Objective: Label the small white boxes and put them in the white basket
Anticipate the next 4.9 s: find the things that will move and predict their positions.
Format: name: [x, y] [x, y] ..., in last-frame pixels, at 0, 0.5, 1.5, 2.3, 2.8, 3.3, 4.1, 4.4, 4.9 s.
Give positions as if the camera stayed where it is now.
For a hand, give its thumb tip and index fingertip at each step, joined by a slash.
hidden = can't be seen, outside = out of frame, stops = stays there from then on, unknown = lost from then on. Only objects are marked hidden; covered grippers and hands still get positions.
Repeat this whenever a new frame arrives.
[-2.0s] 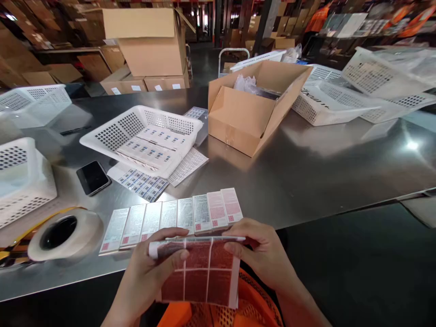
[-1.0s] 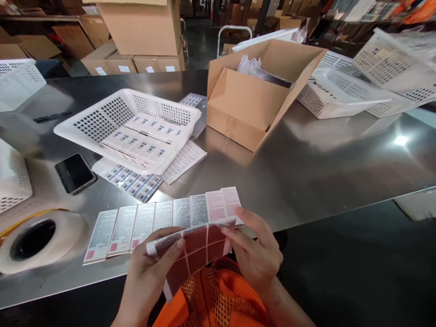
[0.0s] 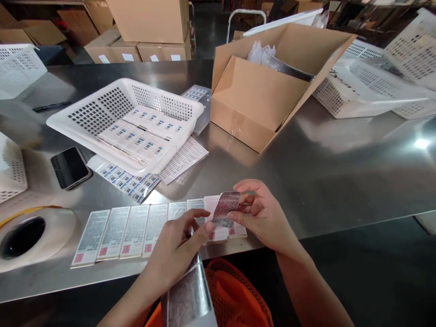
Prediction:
silver label sheet: [189, 298] [200, 284] [208, 281] [203, 281] [202, 282] [201, 289] [204, 259] stops
silver text label: [225, 208] [220, 210] [217, 216] [217, 217] [216, 218] [215, 216] [214, 210] stops
left hand: [211, 220]/[210, 219] [211, 218]/[209, 237] [206, 223]/[207, 241] [206, 224]/[206, 242] [206, 224]/[204, 243] [204, 228]/[203, 244] [200, 221]/[191, 204] [203, 240]/[198, 238] [198, 234]/[194, 238]
right hand: [229, 212]/[237, 192] [223, 195]/[224, 191] [217, 196]/[219, 200] [217, 197]/[218, 199] [219, 197]/[218, 192] [220, 205]/[217, 193] [223, 242]/[222, 237] [228, 239]/[222, 240] [232, 239]/[218, 243]

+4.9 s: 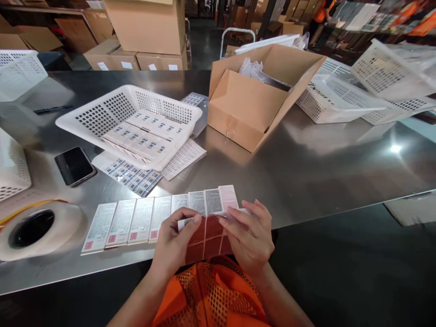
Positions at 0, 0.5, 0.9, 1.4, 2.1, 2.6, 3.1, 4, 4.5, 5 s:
silver label sheet: [208, 236] [223, 238] [231, 270] [245, 260] [238, 253] [238, 251] [239, 251] [239, 264] hidden hidden
silver text label: hidden hidden [241, 202] [238, 203] [231, 204] [232, 204] [231, 205] [271, 189] stops
left hand: [202, 214]/[198, 221] [197, 207]/[193, 213] [233, 208]/[229, 218] [229, 209]/[230, 225] [223, 211]/[224, 225] [223, 209]/[224, 224] [223, 210]/[224, 224] [223, 215]/[223, 226] unknown

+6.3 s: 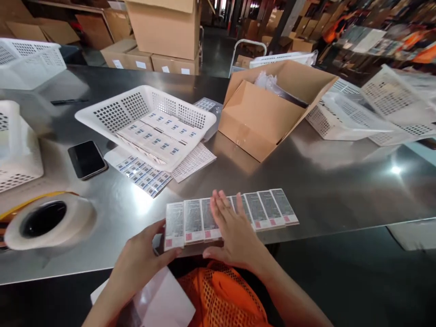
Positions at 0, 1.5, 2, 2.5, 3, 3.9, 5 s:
silver label sheet: [157, 300] [129, 286] [94, 310] [119, 301] [125, 302] [130, 299] [139, 289]
small white box: [174, 225] [165, 219] [152, 222] stops
small white box: [193, 222] hidden [182, 229] [169, 221] stops
small white box: [210, 219] hidden hidden [200, 221] [191, 220] [186, 220] [186, 220]
small white box: [172, 220] [172, 220] [172, 220] hidden hidden [218, 210] [199, 224]
left hand: [174, 244]/[168, 221] [170, 241]/[168, 193] [136, 251]/[132, 204] [162, 249]/[154, 195] [161, 248]/[147, 197] [159, 241]/[148, 199] [160, 238]/[147, 204]
right hand: [206, 256]/[215, 198] [177, 251]/[173, 196] [197, 251]/[179, 203] [203, 248]/[193, 190] [196, 242]/[185, 186] [227, 233]/[211, 191] [189, 250]/[187, 199]

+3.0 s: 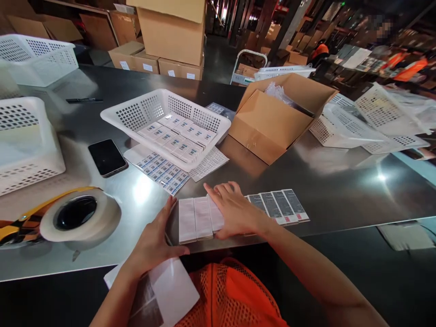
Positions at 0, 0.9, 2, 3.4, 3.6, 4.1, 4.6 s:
silver label sheet: [160, 292] [163, 291] [169, 282] [172, 278] [178, 274] [174, 277] [175, 278]
small white box: hidden [237, 208] [222, 220] [225, 218] stops
small white box: [258, 204] [258, 204] [258, 204] [239, 216] stops
small white box: [272, 207] [272, 207] [272, 207] [272, 207] [271, 210] [256, 213] [252, 218]
left hand: [187, 243]/[171, 196] [183, 237]/[171, 197] [183, 235]/[168, 202] stops
right hand: [219, 238]/[207, 185] [247, 229]/[230, 190] [213, 246]/[207, 198] [237, 248]/[230, 193] [273, 236]/[260, 186] [266, 234]/[248, 195] [249, 242]/[237, 195]

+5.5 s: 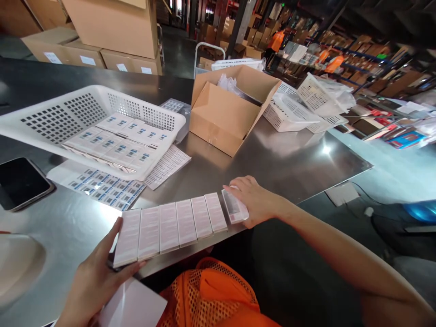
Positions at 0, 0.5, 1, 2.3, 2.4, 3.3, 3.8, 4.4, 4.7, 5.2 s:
silver label sheet: [133, 305] [133, 306] [137, 294] [156, 304] [159, 297] [112, 123] stops
small white box: [235, 206] [229, 209] [248, 192] stops
blue QR sticker sheet: [101, 186] [101, 186] [101, 186] [101, 186] [101, 186] [101, 186] [112, 232] [122, 265] [104, 284] [115, 284]
left hand: [138, 249]/[116, 221] [138, 250]/[115, 221] [137, 247]/[114, 220] [159, 236]/[132, 213] [146, 236]/[123, 219] [112, 226]/[104, 208] [92, 241]/[89, 224] [104, 264]/[121, 227] [82, 285]/[82, 290] outside/[113, 320]
right hand: [244, 223]/[223, 187] [234, 236]/[217, 190] [262, 210]/[247, 177] [244, 230]/[243, 191] [231, 253]/[228, 211] [129, 128]/[146, 108] [164, 233]/[153, 224] [149, 321]/[140, 322] [154, 323]/outside [139, 255]/[154, 228]

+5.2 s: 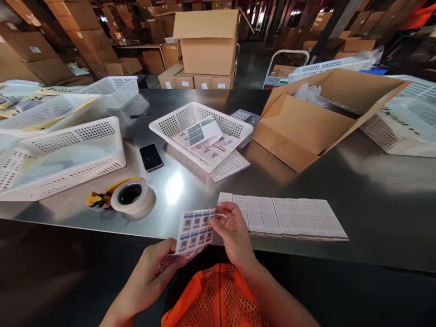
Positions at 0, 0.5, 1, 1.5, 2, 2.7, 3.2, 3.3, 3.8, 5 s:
blue QR sticker sheet: [194, 233] [199, 230] [200, 232] [198, 235] [190, 233] [194, 229] [206, 227] [206, 227] [212, 233] [222, 236]
small QR sticker: hidden hidden hidden hidden hidden hidden [214, 225] [220, 222] [242, 210] [241, 206]
left hand: [185, 255]/[187, 255] [192, 231]/[196, 229] [198, 232]/[200, 220] [200, 222]/[200, 224] [194, 223]/[192, 227] [199, 221]/[196, 226] [211, 222]/[209, 223] [214, 224]/[212, 224] [217, 225]/[213, 227] [221, 224]/[218, 215]
right hand: [212, 221]/[220, 209] [210, 223]/[215, 220] [211, 231]/[222, 247] [237, 212]/[234, 212] [231, 203]/[236, 189] [233, 205]/[234, 192] [219, 225]/[218, 222] [223, 231]/[221, 233] [246, 206]/[253, 193] [227, 232]/[225, 228]

